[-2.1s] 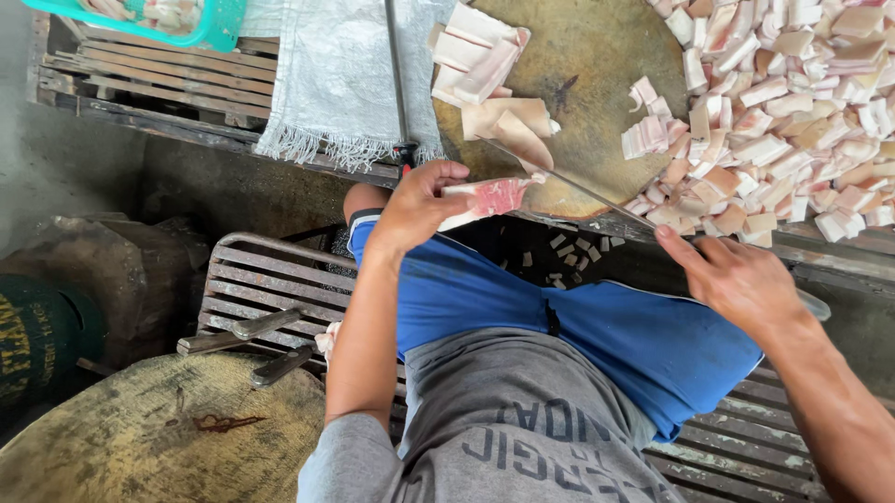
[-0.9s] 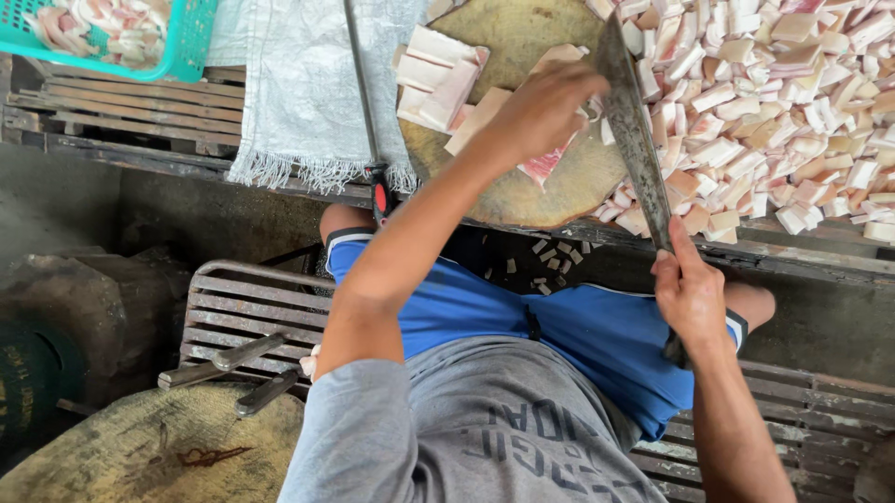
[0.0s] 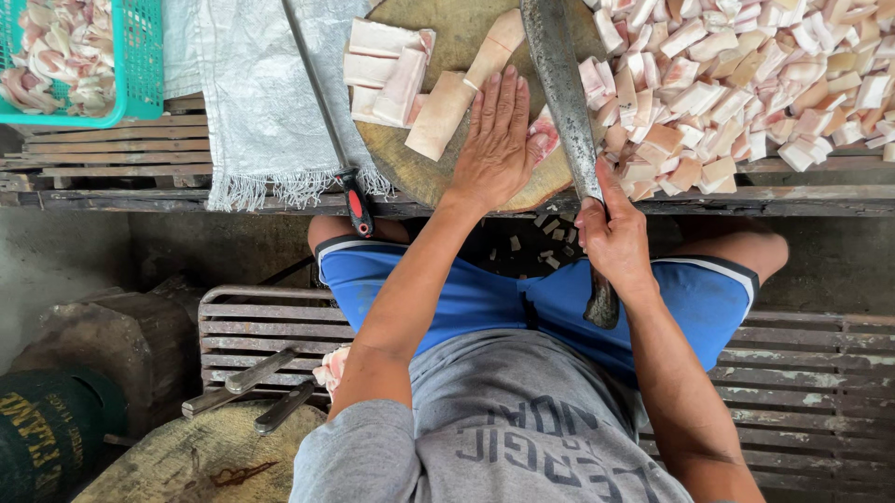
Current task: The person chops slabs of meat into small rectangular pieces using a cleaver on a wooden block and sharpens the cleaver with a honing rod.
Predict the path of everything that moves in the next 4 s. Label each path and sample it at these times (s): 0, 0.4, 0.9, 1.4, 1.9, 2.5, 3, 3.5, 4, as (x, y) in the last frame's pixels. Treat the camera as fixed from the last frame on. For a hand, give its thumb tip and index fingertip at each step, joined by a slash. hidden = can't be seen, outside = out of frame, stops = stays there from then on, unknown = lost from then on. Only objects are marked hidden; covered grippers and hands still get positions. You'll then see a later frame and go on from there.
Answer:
long steel cleaver: (575, 140) (594, 195) (567, 147) (559, 147) (568, 181) (568, 190) (566, 202) (547, 194) (546, 204)
pork slab with red lean layer: (537, 137) (535, 146) (530, 142) (527, 136) (525, 133) (523, 130) (539, 112) (534, 114) (524, 145)
left hand: (540, 136)/(519, 80) (538, 136)/(517, 82) (537, 135)/(512, 83) (537, 135)/(509, 84) (533, 139)/(504, 91) (531, 139)/(501, 92) (526, 137)/(496, 90) (502, 173)/(512, 134) (494, 164)/(495, 159)
right hand: (591, 209)/(599, 161) (610, 267)/(619, 222) (583, 214)/(591, 167) (577, 215)/(585, 169) (589, 247)/(594, 201) (588, 247)/(589, 200) (584, 256)/(585, 206) (575, 253)/(574, 204) (594, 281)/(587, 233)

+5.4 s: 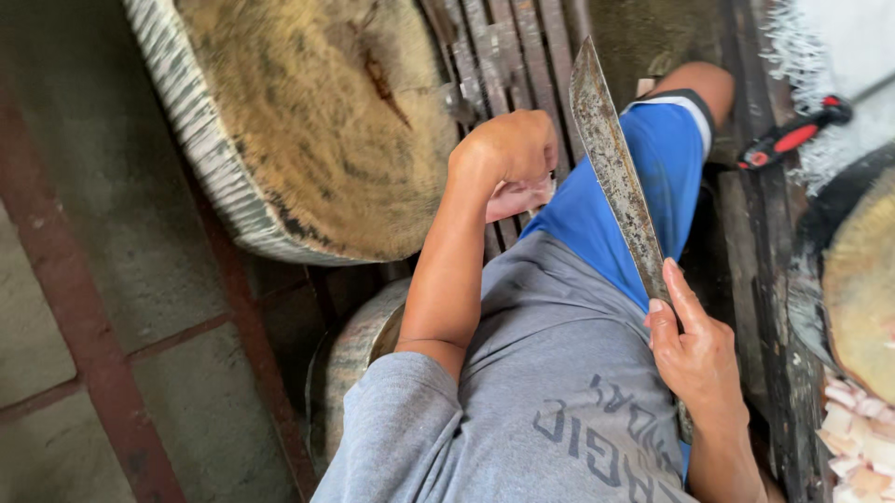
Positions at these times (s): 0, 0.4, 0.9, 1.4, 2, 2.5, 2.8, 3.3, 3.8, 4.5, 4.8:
long steel cleaver: (636, 231) (608, 191) (751, 238) outside outside outside outside outside outside outside outside
red lean meat trimming: (529, 189) (513, 162) (503, 188) stops
left hand: (532, 176)/(544, 167) (493, 173)/(485, 151) (715, 168)/(717, 158) outside (879, 383)/outside (857, 376)/outside (849, 372)/outside (853, 377)/(888, 372) (871, 379)/outside (881, 380)/outside (881, 392)/outside
right hand: (654, 306)/(668, 262) (632, 273)/(645, 230) (724, 337)/(766, 300) outside (823, 498)/outside outside outside (789, 477)/(868, 476) outside (805, 475)/(888, 477) outside

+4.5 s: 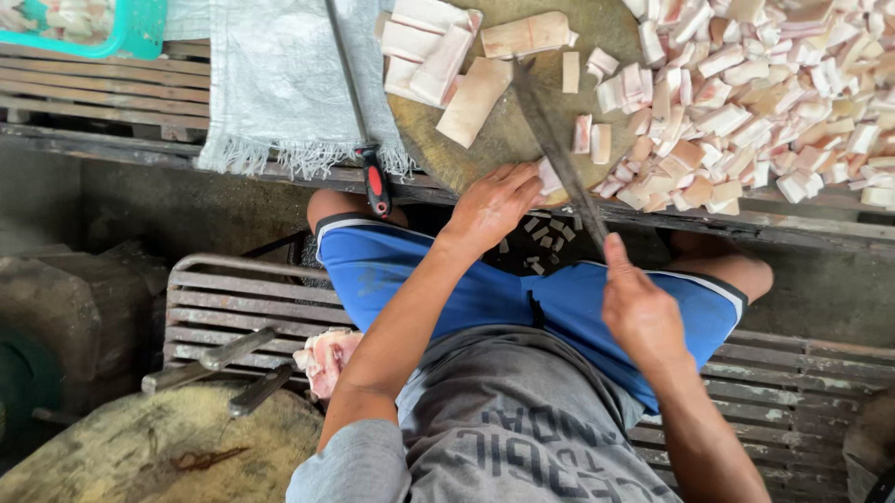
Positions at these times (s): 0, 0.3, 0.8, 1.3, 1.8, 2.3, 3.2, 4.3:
long steel cleaver: (575, 189) (786, 168) (612, 183) (623, 165) (630, 182) (599, 177) (833, 242) (760, 147)
flat tan-skinned pork slab: (474, 101) (474, 101) (482, 93) (489, 97) (547, 170) (544, 175) stops
left hand: (538, 196)/(536, 182) (542, 204)/(530, 185) (481, 133)/(457, 101) (490, 128)/(458, 97) (527, 216)/(536, 180) (520, 208)/(519, 174) (523, 204)/(518, 174) (533, 199)/(524, 169)
right hand: (611, 275)/(614, 229) (720, 299)/(755, 265) (633, 279)/(648, 235) (650, 263)/(656, 221) (651, 264)/(664, 223) (627, 262)/(638, 219) (734, 281)/(789, 261) (721, 277)/(774, 234)

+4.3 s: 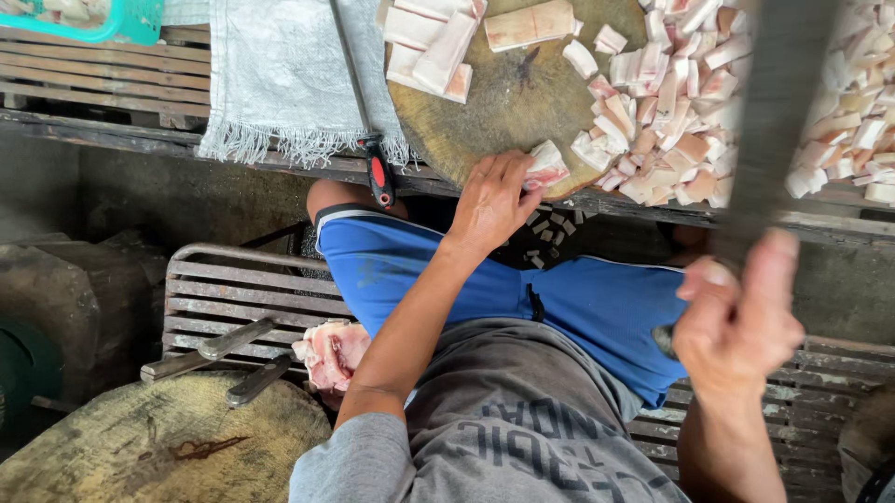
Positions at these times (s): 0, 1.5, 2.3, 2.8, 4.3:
long steel cleaver: (769, 140) (583, 214) (628, 146) (823, 157) (584, 170)
narrow tan-skinned pork strip: (530, 25) (530, 25) (562, 126) (553, 170) (547, 169)
left hand: (537, 191)/(528, 161) (436, 73)/(443, 43) (536, 139)/(556, 120) (529, 206)/(527, 169) (544, 191)/(536, 169)
right hand: (726, 272)/(782, 228) (629, 303)/(633, 264) (648, 234)/(658, 190) (729, 271)/(773, 246) (619, 272)/(624, 225)

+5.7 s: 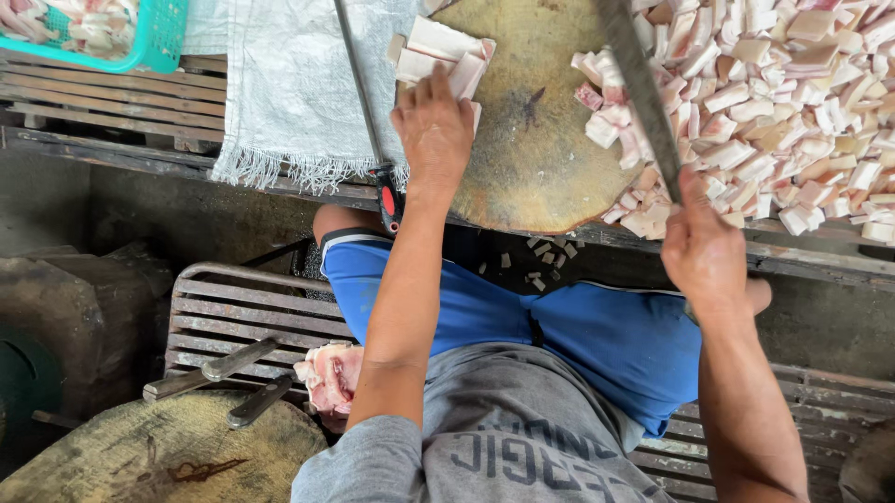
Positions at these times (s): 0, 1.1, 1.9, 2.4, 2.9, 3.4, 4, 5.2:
long steel cleaver: (654, 126) (641, 172) (714, 171) (807, 211) (766, 191) (603, 207) (621, 165) (718, 166)
pale pink pork fat strip: (464, 77) (561, 194) (560, 190) (558, 195) (552, 199) (542, 200) hidden hidden
white pork fat slab: (471, 116) (471, 116) (471, 116) (471, 116) (471, 116) (471, 116) (463, 123) (566, 201)
left hand: (467, 102)/(436, 64) (532, 220)/(538, 188) (523, 221)/(539, 199) (521, 218)/(538, 196) (522, 220)/(536, 202) (514, 213)/(530, 198) (438, 142)/(433, 108) (540, 220)/(538, 182)
right hand: (687, 212)/(689, 168) (660, 286)/(686, 248) (668, 291)/(713, 265) (709, 304)/(748, 283) (716, 311)/(750, 282) (631, 296)/(642, 251) (651, 249)/(655, 209) (674, 288)/(690, 262)

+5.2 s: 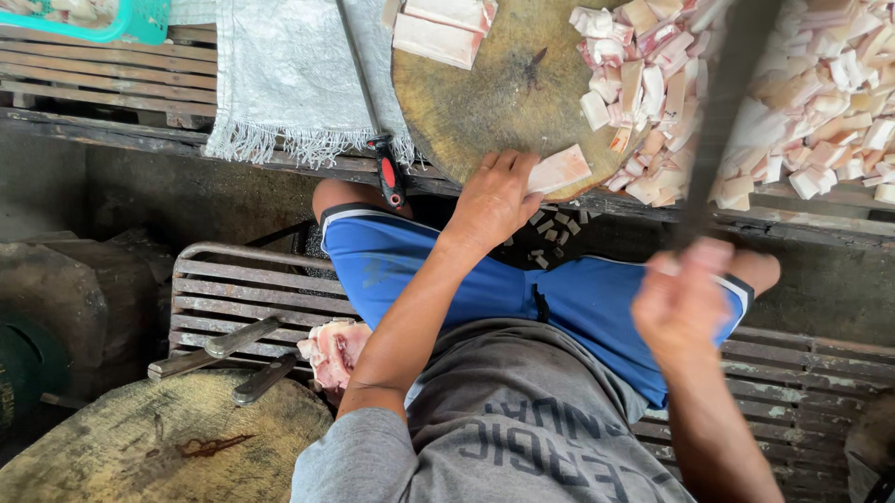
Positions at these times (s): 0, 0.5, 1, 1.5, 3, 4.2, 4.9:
long steel cleaver: (716, 133) (804, 154) (745, 144) (658, 154) (785, 49) (627, 154) (707, 130)
white pork fat slab: (555, 172) (551, 168) (544, 172) (535, 180) hidden hidden hidden
white pork fat slab: (435, 41) (435, 41) (435, 41) (435, 41) (449, 41) (551, 157) (552, 155)
left hand: (534, 198)/(531, 158) (539, 200)/(532, 156) (532, 196)/(525, 167) (535, 204)/(522, 174) (435, 44)/outside (534, 188)/(531, 151) (542, 179)/(538, 147)
right hand: (671, 262)/(687, 234) (711, 276)/(779, 260) (696, 280)/(746, 241) (672, 282)/(702, 238) (774, 129)/(806, 73) (651, 263)/(664, 219) (708, 262)/(736, 225)

